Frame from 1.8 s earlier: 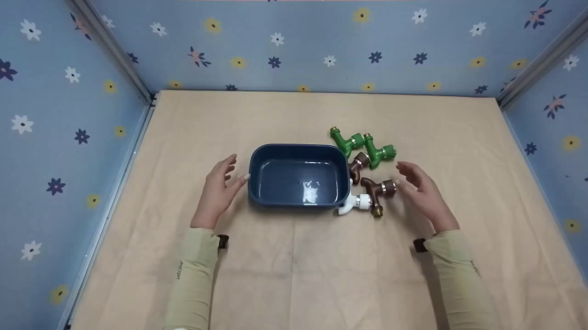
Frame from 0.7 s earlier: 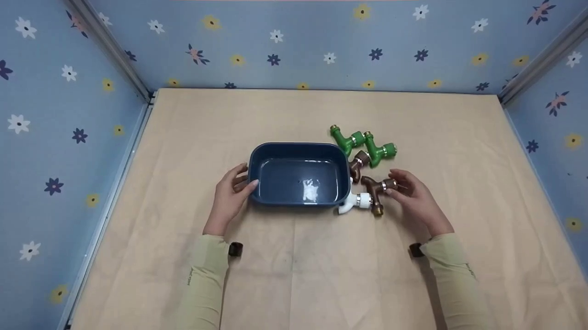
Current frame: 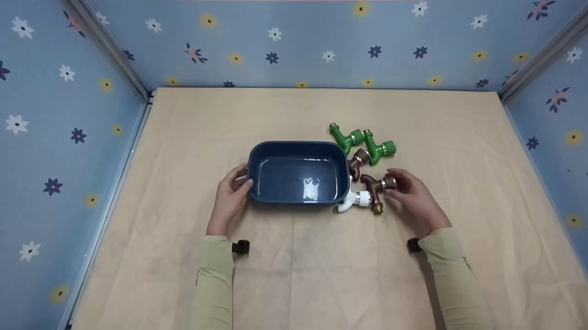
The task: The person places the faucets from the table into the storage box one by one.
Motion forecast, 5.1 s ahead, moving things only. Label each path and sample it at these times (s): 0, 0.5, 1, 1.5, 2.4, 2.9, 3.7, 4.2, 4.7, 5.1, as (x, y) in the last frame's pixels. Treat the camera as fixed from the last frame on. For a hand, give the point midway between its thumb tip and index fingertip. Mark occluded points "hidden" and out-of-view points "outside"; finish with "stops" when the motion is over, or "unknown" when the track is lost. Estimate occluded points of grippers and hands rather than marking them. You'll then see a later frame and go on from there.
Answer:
brown faucet: (377, 187) (377, 186) (378, 185) (378, 185) (391, 189) (392, 184) (374, 175) (364, 173) (350, 170) (339, 168)
right hand: (381, 177) (382, 176) (384, 176) (386, 179) (399, 182) (402, 177) (385, 167) (375, 165) (360, 163) (349, 162)

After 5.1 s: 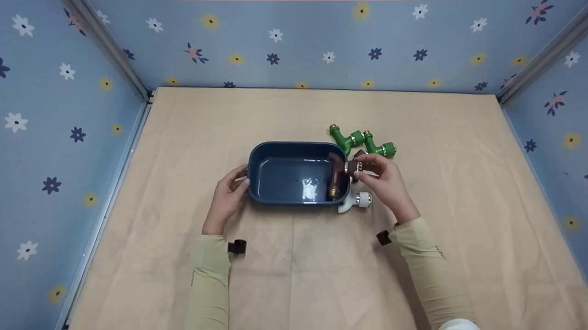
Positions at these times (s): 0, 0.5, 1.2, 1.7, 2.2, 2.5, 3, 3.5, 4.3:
brown faucet: (340, 169) (333, 168) (326, 169) (320, 170) (314, 173) (312, 175) (308, 177) (306, 178) (300, 178)
right hand: (349, 163) (342, 162) (335, 163) (327, 164) (320, 166) (316, 167) (311, 171) (308, 168) (305, 168)

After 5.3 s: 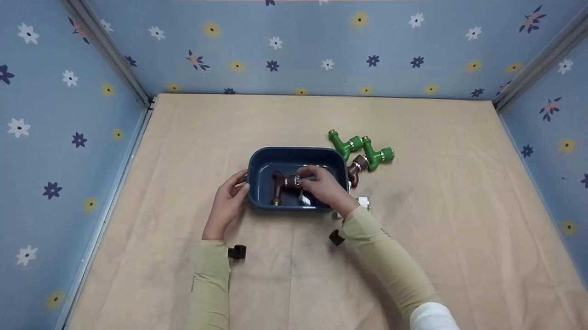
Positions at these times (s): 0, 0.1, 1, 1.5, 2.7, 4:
right hand: (292, 174) (292, 172) (304, 164) (311, 165) (336, 166) (359, 171)

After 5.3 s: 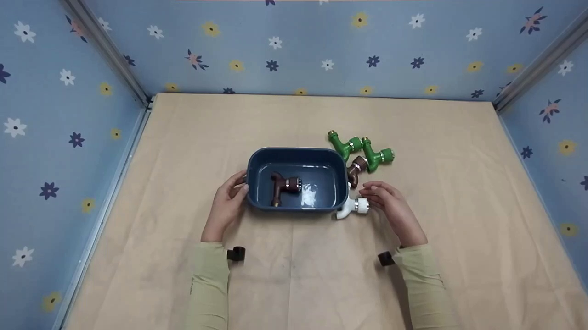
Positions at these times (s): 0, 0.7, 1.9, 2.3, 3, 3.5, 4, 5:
right hand: (362, 184) (361, 188) (356, 199) (356, 199) (356, 199) (357, 199) stops

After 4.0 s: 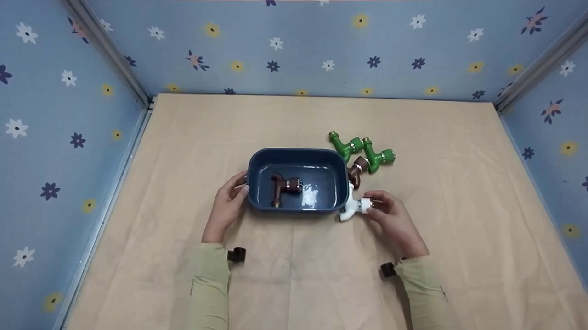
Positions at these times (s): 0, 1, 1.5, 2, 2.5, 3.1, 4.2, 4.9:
white faucet: (355, 205) (357, 206) (358, 205) (359, 204) (360, 204) (361, 203) (358, 197) (349, 194)

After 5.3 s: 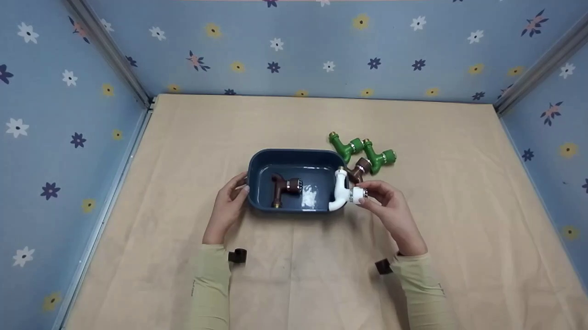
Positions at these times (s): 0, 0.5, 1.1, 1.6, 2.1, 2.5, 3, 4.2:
white faucet: (344, 193) (340, 191) (336, 190) (332, 190) (329, 188) (327, 188) (323, 189) (317, 190)
right hand: (352, 189) (348, 187) (344, 185) (340, 184) (337, 183) (334, 182) (330, 181) (322, 182)

